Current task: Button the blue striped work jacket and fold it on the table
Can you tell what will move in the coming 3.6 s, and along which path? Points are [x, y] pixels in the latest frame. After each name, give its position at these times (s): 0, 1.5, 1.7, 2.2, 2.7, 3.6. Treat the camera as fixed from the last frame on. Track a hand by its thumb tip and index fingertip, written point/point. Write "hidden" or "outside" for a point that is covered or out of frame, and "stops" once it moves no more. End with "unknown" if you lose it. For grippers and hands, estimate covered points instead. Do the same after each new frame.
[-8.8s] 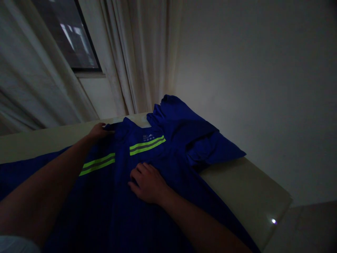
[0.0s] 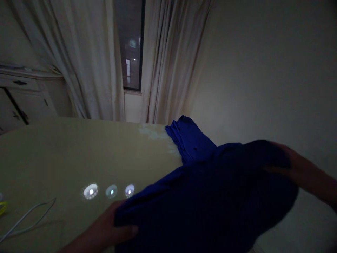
folded blue work trousers: [192, 143] [202, 148] [202, 149] [172, 155] [123, 139] [98, 128]
left hand: [136, 223]/[134, 204] [192, 197]/[198, 193] [193, 197]/[198, 193] [204, 215]/[209, 215] unknown
right hand: [258, 160]/[262, 139] [184, 153]/[193, 140] [185, 152]/[192, 142] [159, 136]/[162, 135] [150, 125]/[154, 120] [126, 133]/[131, 129]

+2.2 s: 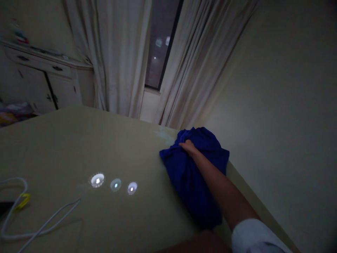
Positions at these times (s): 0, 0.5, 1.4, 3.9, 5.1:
folded blue work trousers: [195, 172] [145, 144] [121, 125] [125, 130] [125, 130]
right hand: [179, 145]/[181, 144] [173, 131]/[177, 126] [146, 135]/[150, 131] [215, 152]/[215, 149] [198, 142]/[195, 143]

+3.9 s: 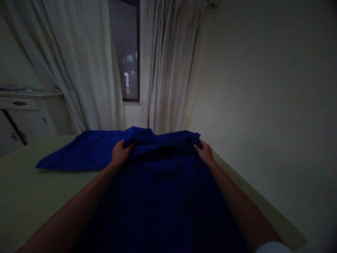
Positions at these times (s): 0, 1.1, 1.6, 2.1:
blue work jacket with neon stripes: [163, 193] [157, 196] [164, 202] [158, 197]
left hand: [131, 147]/[128, 144] [123, 164]/[123, 157] stops
right hand: [194, 147]/[194, 144] [177, 141]/[175, 143] [203, 149]/[203, 148] [160, 139]/[162, 140]

